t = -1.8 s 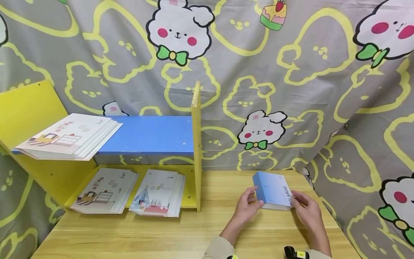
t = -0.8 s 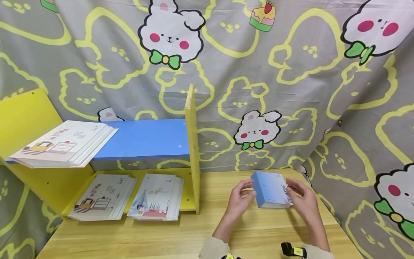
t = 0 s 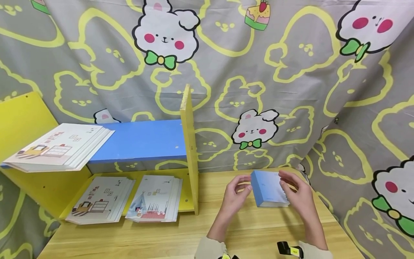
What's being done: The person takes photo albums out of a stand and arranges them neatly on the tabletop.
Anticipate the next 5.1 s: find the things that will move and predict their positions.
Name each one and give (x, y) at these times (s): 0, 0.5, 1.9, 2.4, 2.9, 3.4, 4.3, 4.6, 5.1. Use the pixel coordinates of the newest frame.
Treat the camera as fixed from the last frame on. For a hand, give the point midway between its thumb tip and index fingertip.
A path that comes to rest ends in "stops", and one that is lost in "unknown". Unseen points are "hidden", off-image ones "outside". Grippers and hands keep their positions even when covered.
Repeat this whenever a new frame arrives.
left hand: (253, 183) (253, 181) (239, 175) (230, 174) (222, 173) (214, 175) (204, 180) (202, 179) (196, 180)
right hand: (282, 178) (279, 175) (270, 172) (262, 173) (254, 174) (248, 176) (229, 181) (223, 183) (215, 183)

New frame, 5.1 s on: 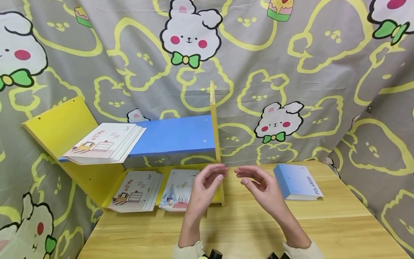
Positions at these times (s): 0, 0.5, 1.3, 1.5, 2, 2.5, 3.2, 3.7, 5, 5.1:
left hand: (224, 172) (213, 173) (191, 175) (187, 176) (172, 176) (155, 179) (131, 182) (117, 181) (74, 171) (72, 170)
right hand: (242, 175) (231, 176) (215, 175) (212, 175) (202, 176) (189, 178) (173, 178) (165, 179) (145, 172) (143, 172)

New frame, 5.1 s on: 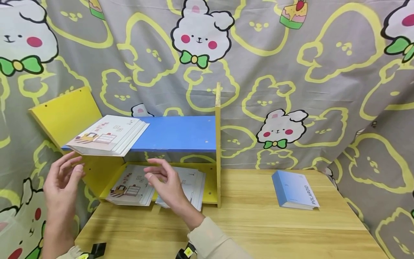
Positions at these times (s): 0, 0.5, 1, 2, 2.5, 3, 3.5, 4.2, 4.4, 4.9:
white photo album with dresser illustration: (107, 135) (107, 135) (107, 135) (107, 135) (110, 135) (108, 135) (107, 138) (103, 142) (104, 143) (103, 146)
left hand: (74, 161) (70, 157) (72, 153) (74, 143) (79, 140) (78, 141) (77, 147) (75, 155) (75, 156) (73, 161)
right hand: (145, 168) (141, 165) (135, 160) (122, 149) (123, 146) (120, 149) (123, 153) (121, 157) (122, 158) (124, 159)

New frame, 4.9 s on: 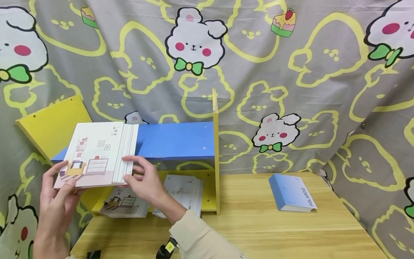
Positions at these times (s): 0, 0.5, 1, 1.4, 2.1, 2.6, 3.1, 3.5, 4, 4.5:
white photo album with dresser illustration: (98, 155) (98, 155) (98, 160) (104, 161) (107, 159) (118, 157) (128, 156) (133, 157) (145, 158) (156, 161)
left hand: (66, 173) (68, 177) (74, 186) (84, 187) (88, 187) (99, 185) (107, 186) (113, 186) (122, 185) (133, 186)
right hand: (120, 168) (123, 167) (127, 169) (135, 170) (139, 173) (152, 171) (161, 173) (167, 176) (178, 178) (188, 181)

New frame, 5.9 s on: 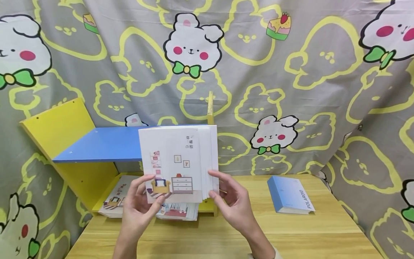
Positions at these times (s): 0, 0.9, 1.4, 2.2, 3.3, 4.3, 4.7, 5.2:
white photo album with dresser illustration: (179, 163) (198, 165) (209, 162) (227, 158) (246, 153) (252, 154) stops
left hand: (156, 187) (174, 188) (188, 186) (205, 180) (224, 174) (231, 175) stops
right hand: (210, 184) (228, 186) (241, 183) (258, 179) (276, 176) (282, 175) stops

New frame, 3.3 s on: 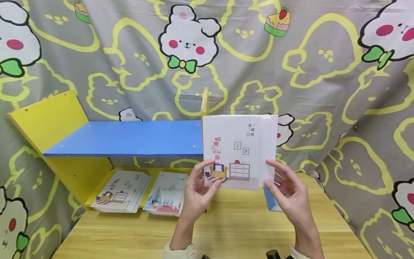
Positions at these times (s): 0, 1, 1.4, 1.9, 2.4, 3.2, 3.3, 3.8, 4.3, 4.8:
left hand: (216, 172) (224, 173) (225, 174) stops

